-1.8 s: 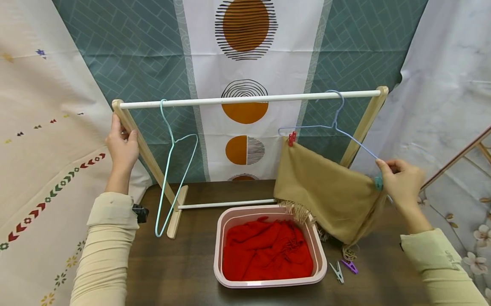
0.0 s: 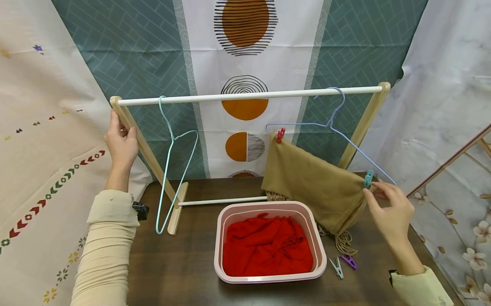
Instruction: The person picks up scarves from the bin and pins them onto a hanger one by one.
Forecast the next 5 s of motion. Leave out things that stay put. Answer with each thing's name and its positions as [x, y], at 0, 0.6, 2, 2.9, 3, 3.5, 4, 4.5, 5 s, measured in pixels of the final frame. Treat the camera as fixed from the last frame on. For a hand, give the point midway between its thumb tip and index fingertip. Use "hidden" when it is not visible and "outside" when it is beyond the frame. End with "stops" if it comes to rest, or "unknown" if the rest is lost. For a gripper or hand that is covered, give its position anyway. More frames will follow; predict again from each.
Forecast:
left hand: [122, 114] [122, 114] [125, 133] [179, 164] [187, 168] [227, 187] [248, 209] [250, 229] [250, 244]
right hand: [368, 186] [342, 201] [311, 228] stops

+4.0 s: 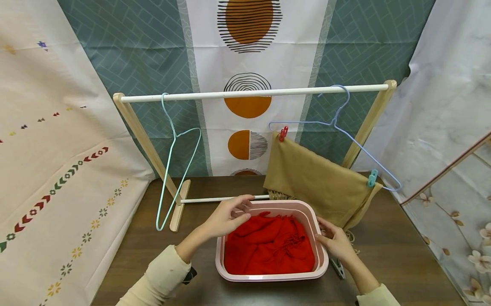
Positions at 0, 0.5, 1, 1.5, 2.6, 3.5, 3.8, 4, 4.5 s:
left hand: [250, 208] [252, 228] [252, 242] [242, 248] [254, 227] [260, 235] [257, 230] stops

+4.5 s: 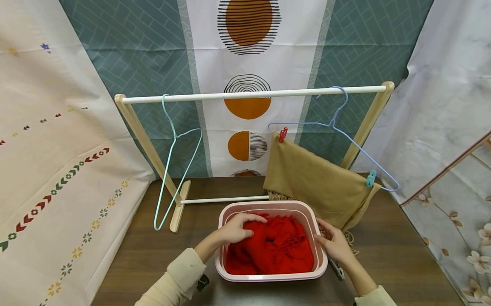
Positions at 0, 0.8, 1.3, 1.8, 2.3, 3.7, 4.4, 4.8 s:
red scarf: [269, 245] [261, 233] [255, 223] [258, 239] [258, 240] [269, 248] [264, 246] [263, 243]
left hand: [257, 228] [253, 195] [252, 187] [259, 227] [255, 207] [288, 241] [274, 234] [264, 222]

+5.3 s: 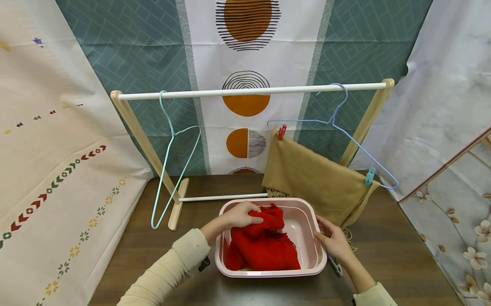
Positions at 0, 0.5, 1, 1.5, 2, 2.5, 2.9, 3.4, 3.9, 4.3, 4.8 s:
red scarf: [262, 240] [256, 236] [254, 228] [251, 234] [250, 239] [249, 241] stops
mint green hanger: [175, 160] [175, 160] [175, 160] [175, 160] [175, 160] [175, 160] [175, 160] [175, 160] [175, 160] [176, 160] [191, 159]
left hand: [260, 222] [252, 202] [246, 194] [236, 206] [230, 216] [225, 220] [224, 223] [225, 228] [225, 231] stops
right hand: [313, 225] [313, 225] [312, 225] [312, 200] [278, 170] [232, 156] [193, 157] [163, 148] [155, 152] [151, 168] [187, 164]

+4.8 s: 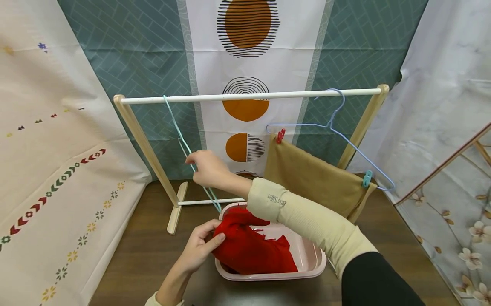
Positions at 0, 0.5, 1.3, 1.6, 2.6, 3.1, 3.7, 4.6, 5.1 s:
red scarf: [249, 245] [249, 244] [246, 243] [245, 244] [241, 238] [240, 219] [231, 186] [229, 186] [239, 185]
mint green hanger: [192, 162] [195, 153] [201, 151] [205, 149] [222, 141] [239, 141] [251, 137] [245, 149] [248, 155]
left hand: [225, 234] [225, 233] [219, 228] [215, 223] [221, 207] [218, 178] [194, 128] [203, 128] [212, 116]
right hand: [188, 167] [220, 165] [229, 168] [232, 166] [259, 163] [275, 165] [285, 164] [304, 184] [306, 198]

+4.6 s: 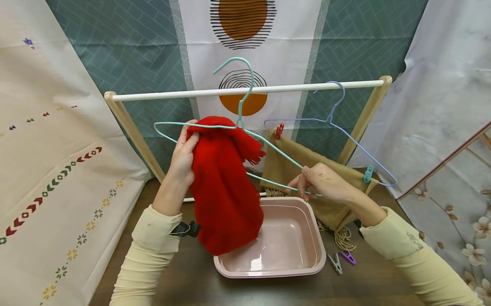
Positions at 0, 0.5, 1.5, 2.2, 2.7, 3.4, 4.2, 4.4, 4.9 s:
red scarf: [225, 185] [235, 183] [231, 205] [226, 212] [229, 207] [230, 211] [229, 212] [229, 214] [233, 212]
mint green hanger: [240, 147] [244, 153] [251, 169] [251, 174] [255, 168] [253, 171] [253, 173] [251, 174] [248, 178]
left hand: [196, 125] [206, 113] [226, 142] [216, 162] [199, 174] [209, 191] [206, 185] [211, 189] [225, 180]
right hand: [302, 182] [304, 197] [318, 197] [319, 197] [321, 195] [318, 196] [315, 199] [314, 199] [310, 204]

